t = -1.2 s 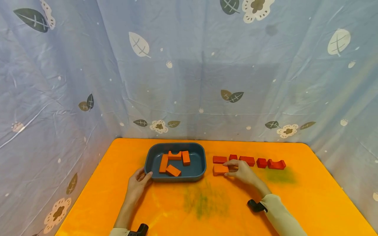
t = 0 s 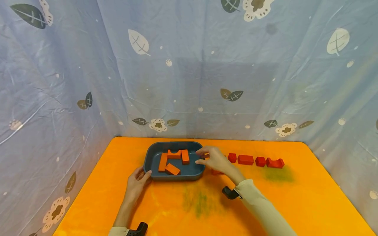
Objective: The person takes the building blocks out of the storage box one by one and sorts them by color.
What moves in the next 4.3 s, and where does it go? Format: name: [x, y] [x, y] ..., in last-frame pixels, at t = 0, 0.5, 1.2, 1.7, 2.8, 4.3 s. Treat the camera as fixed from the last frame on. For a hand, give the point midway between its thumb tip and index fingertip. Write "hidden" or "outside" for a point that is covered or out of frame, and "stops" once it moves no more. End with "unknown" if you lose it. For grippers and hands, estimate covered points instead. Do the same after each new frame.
orange rectangular block: [172, 169] [172, 169] [176, 168] [182, 165] [236, 162] hidden
right hand: [196, 159] [173, 173] [178, 169] [183, 165] [241, 162] [212, 150]

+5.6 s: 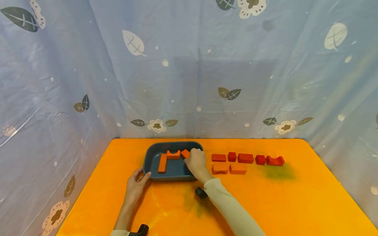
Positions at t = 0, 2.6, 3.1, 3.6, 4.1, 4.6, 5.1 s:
orange rectangular block: [186, 155] hidden [256, 169] stops
orange arch block: [173, 155] [173, 155] [173, 155] [173, 155] [173, 155] [174, 156] [183, 154]

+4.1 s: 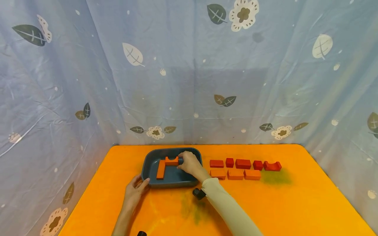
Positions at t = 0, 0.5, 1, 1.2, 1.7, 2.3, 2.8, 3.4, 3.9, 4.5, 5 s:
orange arch block: [172, 161] [173, 161] [181, 159] [183, 160] [190, 159] [237, 162] [267, 170] [269, 174] stops
right hand: [178, 163] [175, 162] [183, 159] [186, 159] [196, 158] [244, 161] [277, 169] [278, 173] [275, 167] [228, 154] [179, 155]

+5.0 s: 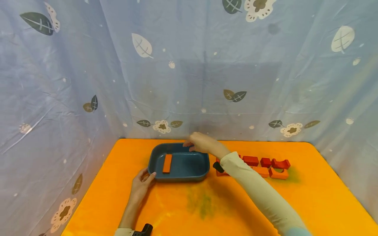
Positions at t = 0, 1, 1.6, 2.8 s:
long flat orange block: [167, 163] [168, 166] [175, 156] [221, 155]
right hand: [187, 151] [172, 160] [178, 152] [230, 153]

